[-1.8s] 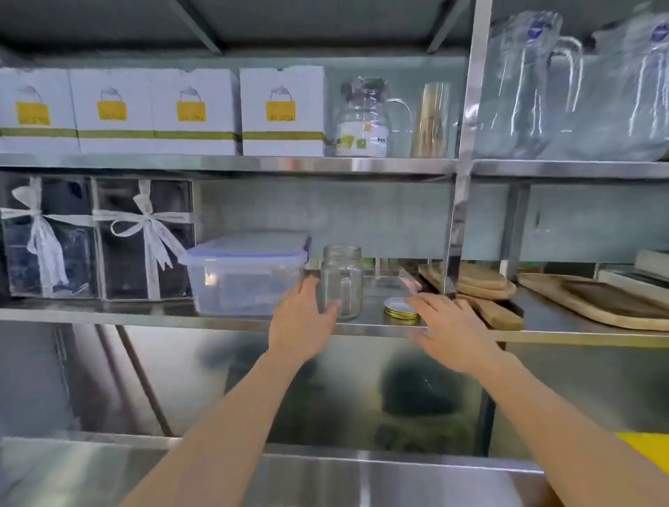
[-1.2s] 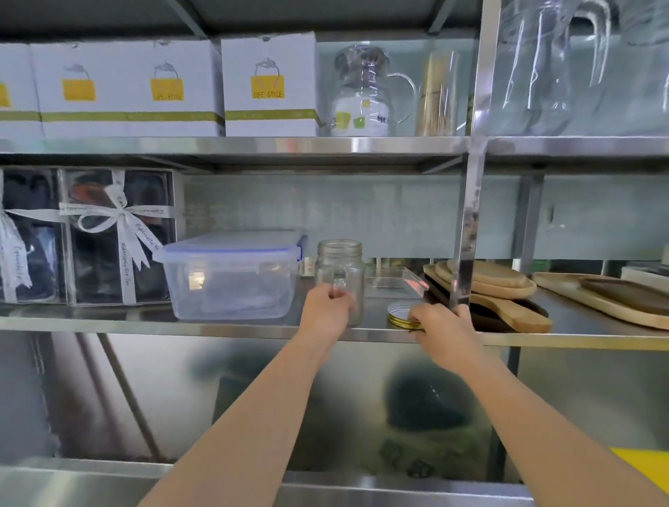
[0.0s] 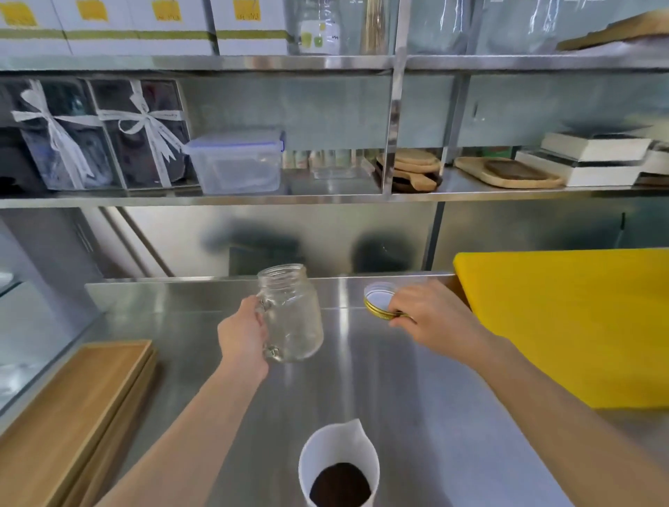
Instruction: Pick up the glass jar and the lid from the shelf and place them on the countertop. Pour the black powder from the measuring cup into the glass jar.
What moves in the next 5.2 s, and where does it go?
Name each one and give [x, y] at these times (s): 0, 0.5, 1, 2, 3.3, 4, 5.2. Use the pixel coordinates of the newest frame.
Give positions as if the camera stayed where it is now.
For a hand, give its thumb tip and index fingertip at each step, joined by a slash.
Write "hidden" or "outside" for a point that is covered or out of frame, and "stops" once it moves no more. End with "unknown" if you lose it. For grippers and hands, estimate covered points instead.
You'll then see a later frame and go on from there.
glass jar with handle: [290, 314] [228, 456] outside outside outside outside outside
gold metal lid: [382, 300] [410, 433] [408, 503] outside stops
translucent plastic measuring cup: [339, 469] [339, 469] [339, 469] [339, 469] outside [337, 444] [288, 424]
left hand: [263, 303]/[258, 317] [196, 449]/[191, 481] outside outside outside outside outside
right hand: [387, 313]/[392, 313] [428, 472]/[430, 461] outside outside [364, 493]/outside [315, 440]/[325, 420] [218, 446]/[236, 429]

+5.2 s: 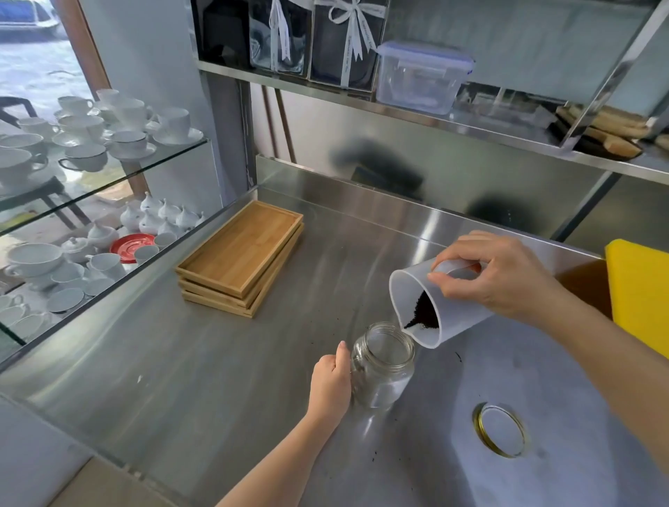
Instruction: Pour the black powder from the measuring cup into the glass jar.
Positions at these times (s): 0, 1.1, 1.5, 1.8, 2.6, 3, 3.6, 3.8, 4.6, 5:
translucent plastic measuring cup: [439, 302] [432, 300] [433, 298] [427, 304] [411, 317] [412, 307] [422, 298] [422, 297] [422, 289] [424, 288]
right hand: [431, 276]/[437, 274] [425, 275]/[425, 272] [423, 275]/[430, 271] [417, 283]/[425, 278] [400, 302]/[411, 298] [400, 299]/[412, 295] [409, 289]/[420, 286] [408, 288]/[421, 286] [409, 283]/[420, 280] [412, 281]/[424, 279]

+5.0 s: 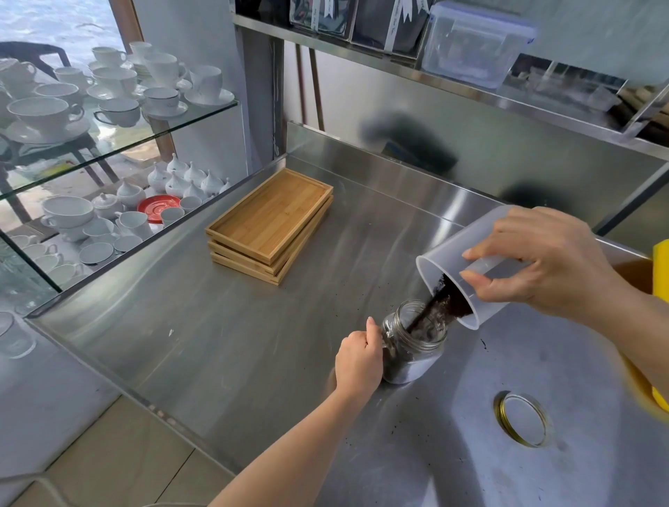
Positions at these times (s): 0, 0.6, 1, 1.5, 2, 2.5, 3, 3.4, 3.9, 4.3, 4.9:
translucent plastic measuring cup: [470, 269] [469, 266] [469, 265] [468, 265] [461, 270] [464, 267] [460, 270] [461, 268] [457, 271] [461, 274] [485, 293]
right hand: [463, 259]/[473, 259] [459, 261]/[469, 260] [459, 261]/[470, 260] [457, 265]/[471, 262] [448, 272]/[463, 267] [453, 266]/[466, 263] [448, 272]/[464, 271] [448, 276]/[465, 273] [445, 287]/[460, 280] [447, 294]/[462, 288] [510, 272]/[500, 272]

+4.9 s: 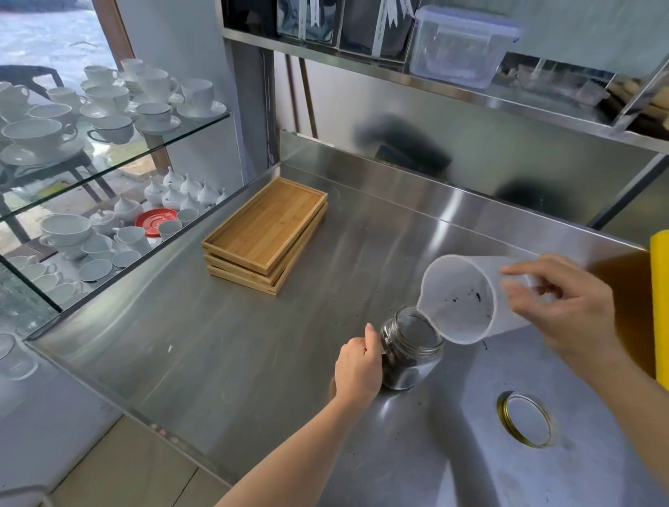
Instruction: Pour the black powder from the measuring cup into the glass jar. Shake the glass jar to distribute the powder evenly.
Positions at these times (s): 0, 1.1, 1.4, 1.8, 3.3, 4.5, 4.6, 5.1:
glass jar with handle: [410, 350] [408, 349] [408, 349] [407, 349] [461, 336] [485, 349] [487, 357] [493, 368]
translucent plastic measuring cup: [477, 298] [505, 322] stops
left hand: [369, 325]/[363, 359] [370, 326]/[365, 359] [370, 327]/[366, 359] [371, 327]/[366, 358] [389, 245]/[400, 245] [468, 309]/[479, 307] [478, 323]/[491, 327] [509, 436]/[479, 341]
right hand: [503, 274]/[493, 274] [532, 333]/[525, 347] [556, 314]/[556, 314] [452, 343]/[468, 296] [435, 380]/[461, 310] [439, 402]/[451, 334] [442, 408]/[456, 338] [513, 417]/[489, 341]

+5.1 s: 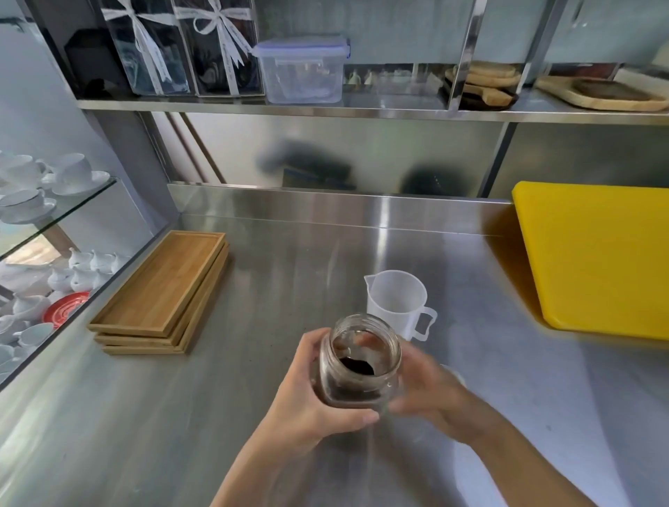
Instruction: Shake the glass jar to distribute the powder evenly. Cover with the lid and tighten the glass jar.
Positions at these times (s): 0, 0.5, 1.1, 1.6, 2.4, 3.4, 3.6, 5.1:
glass jar with handle: [359, 363] [371, 375] [386, 392] [372, 389] [345, 407] [347, 417] [350, 414] [349, 420]
gold metal lid: [455, 375] [455, 375] [455, 375] [455, 375] [455, 375] [455, 375] [431, 384] [346, 386]
left hand: [373, 425]/[347, 340] [408, 429]/[353, 347] [414, 474]/[371, 367] [335, 366]/[364, 360] [316, 377]/[337, 374] [360, 422]/[325, 368] [387, 443]/[327, 375] [379, 439]/[343, 381]
right hand: [381, 403]/[356, 337] [423, 322]/[404, 314] [376, 474]/[360, 369] [341, 471]/[353, 369] [322, 467]/[347, 382] [410, 385]/[409, 359] [410, 394]/[426, 344] [330, 417]/[356, 367]

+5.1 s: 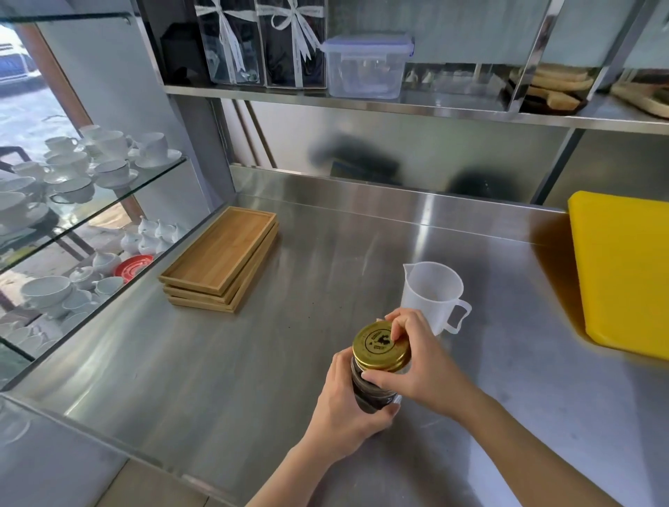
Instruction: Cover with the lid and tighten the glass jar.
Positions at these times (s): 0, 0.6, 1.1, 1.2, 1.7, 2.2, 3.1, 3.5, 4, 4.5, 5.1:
glass jar with handle: [376, 385] [372, 392] [374, 394] [374, 395] [373, 397] [376, 396] [375, 398] [377, 400] [378, 412] [378, 408] hidden
gold metal lid: [380, 346] [372, 363] [369, 367] [369, 367] [366, 369] [366, 371] [369, 372] [372, 378] [367, 384] [371, 382] hidden
left hand: [402, 406]/[375, 350] [401, 407]/[375, 350] [401, 410]/[376, 350] [402, 411]/[375, 351] [401, 409]/[376, 352] [400, 408]/[373, 349] [399, 409]/[374, 349] [399, 409]/[375, 349] [384, 417]/[382, 354] [405, 421]/[383, 365] [421, 404]/[386, 352]
right hand: [361, 375]/[389, 337] [370, 394]/[362, 340] [378, 398]/[358, 340] [377, 397]/[359, 340] [366, 399]/[355, 339] [382, 400]/[343, 344] [372, 389]/[352, 347] [384, 392]/[341, 348] [366, 404]/[354, 360] [356, 387]/[366, 349] [363, 369]/[391, 352]

